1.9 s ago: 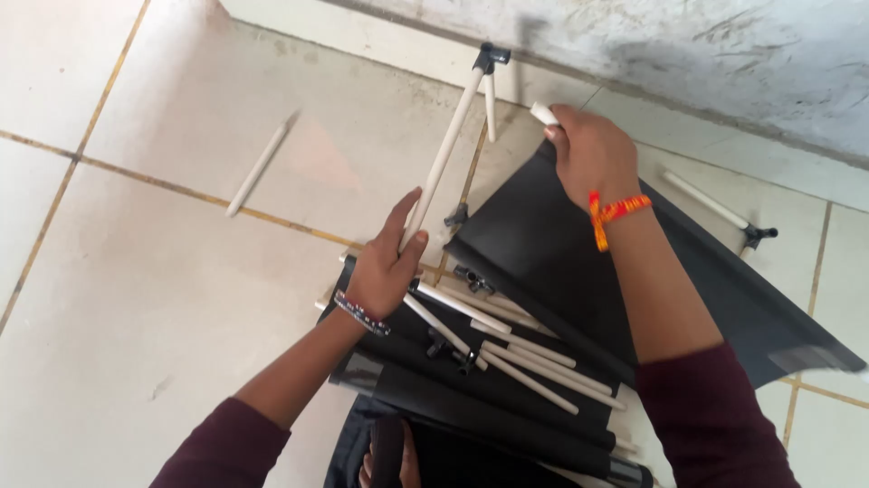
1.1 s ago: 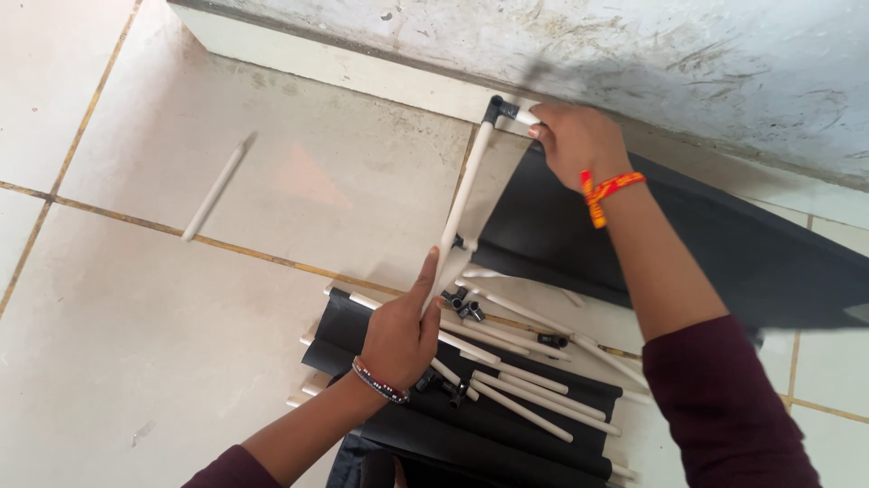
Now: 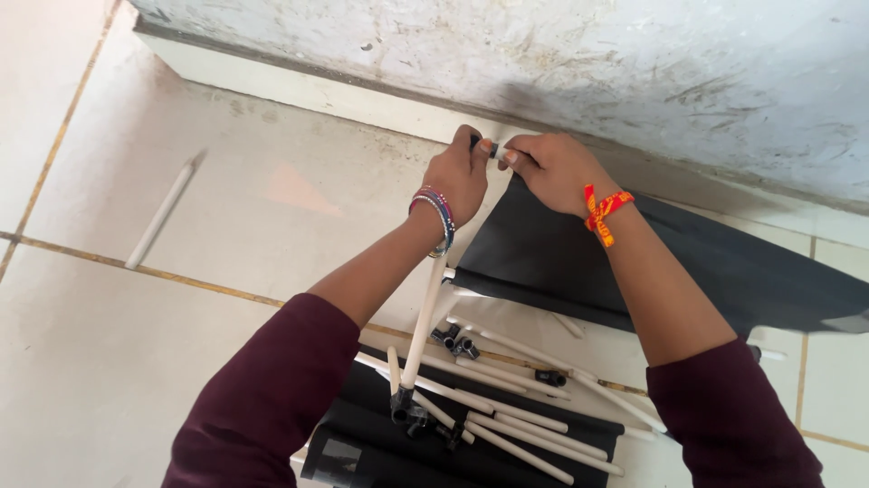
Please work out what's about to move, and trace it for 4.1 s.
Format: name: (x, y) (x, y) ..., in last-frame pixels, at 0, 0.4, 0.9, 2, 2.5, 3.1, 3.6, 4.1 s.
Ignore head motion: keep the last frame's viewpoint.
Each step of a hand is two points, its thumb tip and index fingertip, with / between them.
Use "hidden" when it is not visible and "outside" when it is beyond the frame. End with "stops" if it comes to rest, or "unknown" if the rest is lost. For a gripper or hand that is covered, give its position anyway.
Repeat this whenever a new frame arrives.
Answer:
black fabric shelf panel with rods: (672, 264) (646, 270) (614, 268) (637, 278) (647, 287) (613, 285) (626, 271) (616, 273)
white rod side frame with black connectors: (436, 271) (444, 269) (491, 267) (449, 229) (454, 227) stops
left hand: (486, 141)/(477, 147) (491, 175)/(451, 116) (514, 386)/(503, 335) (432, 348)/(435, 333) (435, 339)/(442, 327) (422, 345)/(430, 301) (431, 351)/(423, 290) (453, 315)/(436, 268)
right hand: (507, 157)/(507, 162) (502, 273)/(506, 240) (494, 309)/(489, 286) (491, 354)/(466, 342) (477, 354)/(450, 331) (476, 356)/(464, 324) (486, 354)/(471, 327) (503, 351)/(472, 331)

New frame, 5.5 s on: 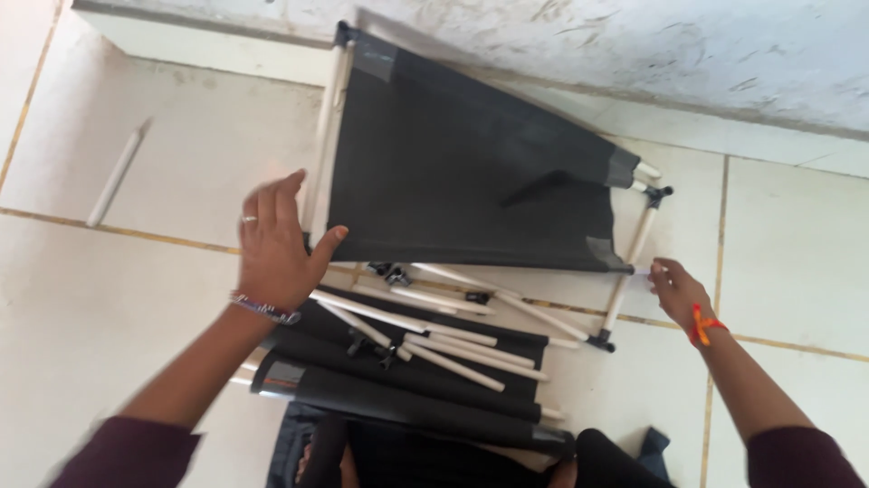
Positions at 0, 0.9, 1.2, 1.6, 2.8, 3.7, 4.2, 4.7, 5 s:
black fabric shelf panel with rods: (468, 169) (463, 152) (469, 155) (467, 160) (442, 159) (461, 158) (458, 169) stops
white rod side frame with black connectors: (323, 142) (274, 128) (264, 126) (265, 117) (256, 118) (267, 111) (264, 108) (266, 113) (258, 112)
white rod side frame with black connectors: (630, 268) (719, 251) (727, 249) (719, 219) (630, 246) (740, 206) (720, 213) stops
left hand: (346, 226)/(306, 170) (606, 273)/(631, 257) (590, 277)/(650, 258) (596, 291)/(639, 278) (612, 293)/(628, 286) (627, 301)/(654, 289) (653, 316)/(646, 313) (669, 322)/(668, 315) (648, 314)/(644, 317)
right hand: (655, 267)/(658, 265) (711, 198)/(706, 191) (730, 183)/(717, 177) (732, 162)/(732, 154) (613, 295)/(616, 280) (726, 271)/(732, 249) (703, 279)/(708, 248) stops

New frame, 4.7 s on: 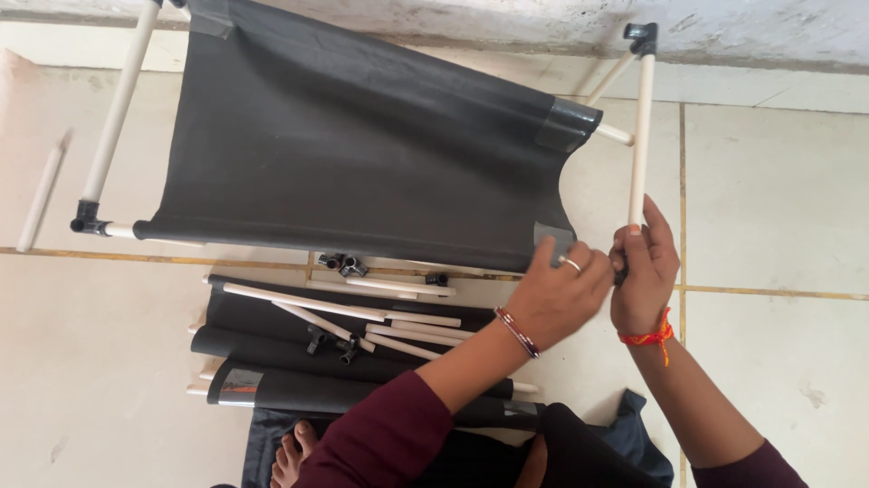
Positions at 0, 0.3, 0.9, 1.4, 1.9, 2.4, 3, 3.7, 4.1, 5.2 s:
black fabric shelf panel with rods: (367, 142) (367, 145) (358, 137) (355, 132) (346, 150) (343, 151) (343, 147) (343, 132) (349, 139) (349, 124)
white rod side frame with black connectors: (641, 152) (640, 155) (633, 150) (633, 150) (625, 162) (624, 158) (622, 160) (621, 151) (621, 175) (609, 146)
left hand: (597, 279)/(596, 272) (578, 273)/(575, 277) (592, 261)/(581, 242) (602, 107)/(597, 93) (576, 57)/(582, 49) (573, 62)/(580, 56) (572, 67)/(585, 57) (579, 60)/(588, 46) (595, 66)/(607, 19) (46, 192)/(97, 170)
right hand: (630, 230)/(636, 198) (629, 232)/(635, 199) (643, 196)/(616, 183) (619, 60)/(646, 15) (607, 86)/(627, 45) (607, 89)/(628, 48) (605, 96)/(636, 52) (604, 91)/(632, 51) (604, 96)/(634, 55) (619, 156)/(656, 112)

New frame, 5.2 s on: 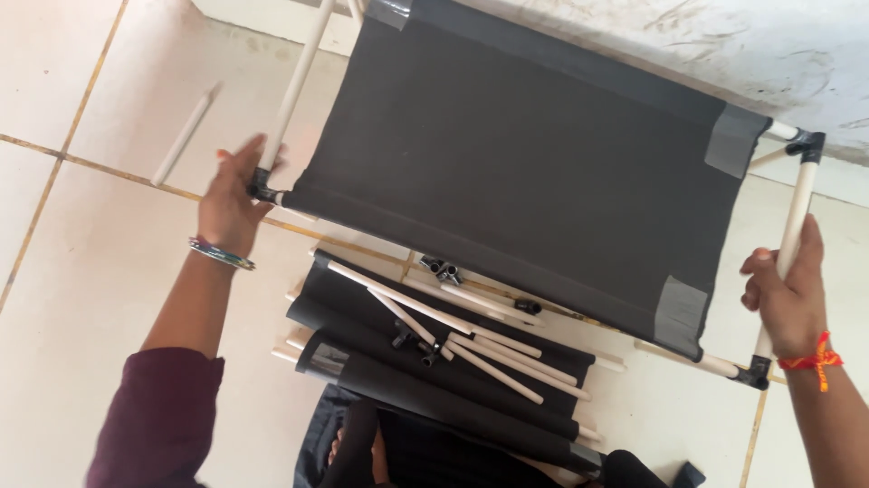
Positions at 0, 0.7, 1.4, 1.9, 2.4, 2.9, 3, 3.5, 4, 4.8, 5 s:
white rod side frame with black connectors: (296, 81) (296, 103) stops
white rod side frame with black connectors: (786, 258) (786, 275) stops
short white plastic rod: (185, 137) (199, 147) (283, 260) (299, 274) (392, 317) (422, 320) (418, 326) (417, 326) (473, 314) (440, 324) (438, 325)
black plastic corner connector: (432, 264) (432, 264) (432, 264) (432, 264) (432, 264) (432, 264) (432, 264) (432, 264) (415, 271) (384, 283) (387, 279)
left hand: (224, 160)/(261, 146) (197, 192)/(175, 182) (286, 299)/(273, 293) (304, 311)/(292, 314) (362, 338)/(360, 324) (381, 326)/(384, 294) (375, 324)/(374, 297) (388, 336)/(396, 318) (429, 283)/(436, 268) (366, 282)/(382, 280) (376, 287)/(384, 277)
right hand: (765, 258)/(818, 224) (634, 448)/(604, 409) (463, 375)/(455, 346) (470, 384)/(451, 352) (456, 359)/(456, 343) (453, 365)/(451, 355) (453, 363)/(455, 354) (425, 342)/(429, 319) (473, 325)/(474, 304) (443, 336)/(439, 311) (439, 337)/(435, 311)

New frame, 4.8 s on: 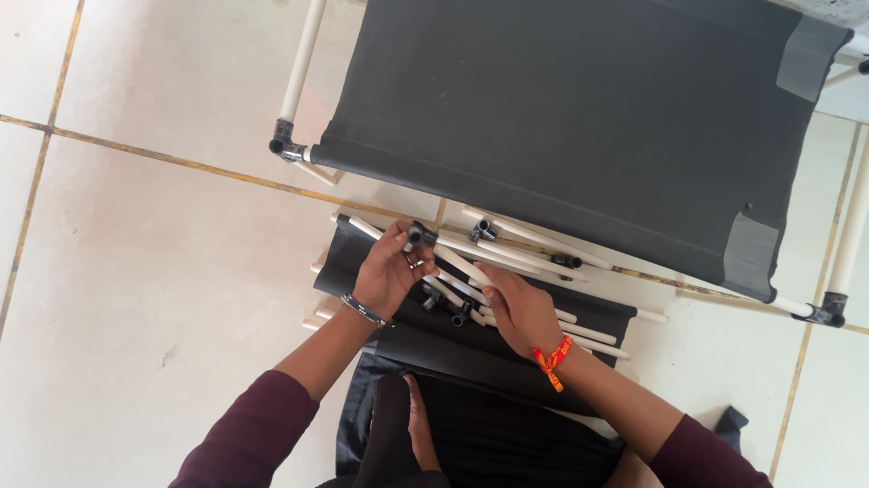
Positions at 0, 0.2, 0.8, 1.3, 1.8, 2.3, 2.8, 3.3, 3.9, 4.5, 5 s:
short white plastic rod: (478, 277) (477, 277) (474, 277) (470, 278) (470, 278) (470, 287) (498, 300) (603, 260) outside outside (640, 349)
black plastic corner connector: (421, 235) (424, 230) (421, 234) (410, 236) (404, 237) (409, 245) (451, 253) (578, 196) hidden hidden (579, 337)
left hand: (401, 234)/(417, 232) (414, 239)/(419, 228) (413, 245)/(406, 209) (410, 244)/(410, 222) (408, 248)/(396, 231) (415, 254)/(416, 228) (469, 279)/(452, 229) (514, 254)/(516, 185) (465, 234)/(472, 178) (448, 240)/(456, 187) (450, 234)/(455, 181)
right hand: (487, 288)/(480, 261) (484, 289)/(476, 262) (480, 288)/(473, 261) (480, 292)/(473, 264) (477, 289)/(474, 262) (474, 298)/(465, 275) (511, 309)/(478, 307) (620, 267)/(572, 259) outside outside (669, 364)/(616, 324)

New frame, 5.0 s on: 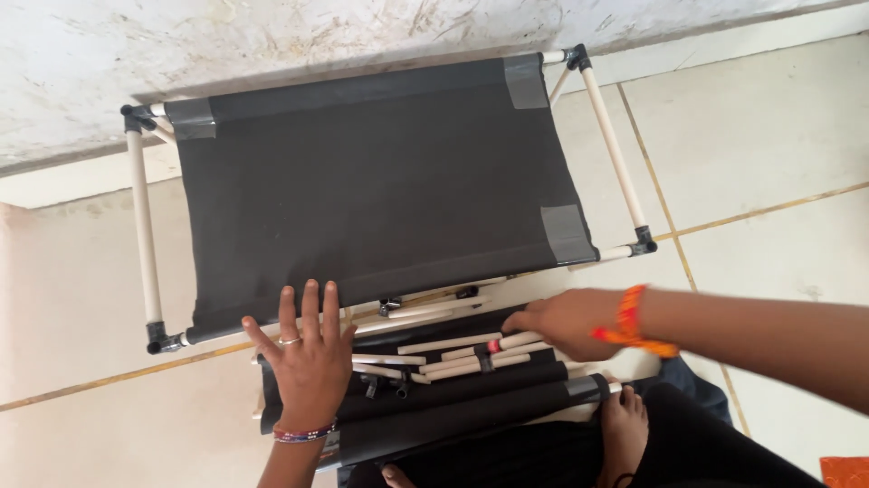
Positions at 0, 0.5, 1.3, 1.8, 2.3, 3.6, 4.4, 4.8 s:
black fabric shelf panel with rods: (377, 190) (377, 190) (377, 193) (399, 205) (398, 196) (419, 192) stops
white rod side frame with black connectors: (143, 228) (143, 228) (171, 217) (201, 218) (215, 198) (263, 169) stops
white rod side frame with black connectors: (611, 149) (611, 149) (610, 163) (630, 177) (630, 184) (636, 176) (623, 187) (620, 183)
short white plastic rod: (536, 336) (493, 318) (658, 200) stops
black plastic corner connector: (485, 354) (445, 324) (516, 287) hidden hidden hidden hidden hidden
left hand: (352, 325)/(328, 287) (358, 319)/(337, 286) (536, 189)/(518, 155) (589, 70)/(588, 59) (596, 77)/(589, 67) (643, 74)/(653, 105) (633, 85)/(631, 112) (638, 75)/(637, 109)
right hand: (560, 338)/(512, 326) (491, 348)/(477, 324) (609, 61)/(597, 66) (617, 56)/(604, 59) (641, 41)/(620, 58) (629, 22)/(616, 49) (619, 33)/(624, 66) (618, 44)/(624, 64)

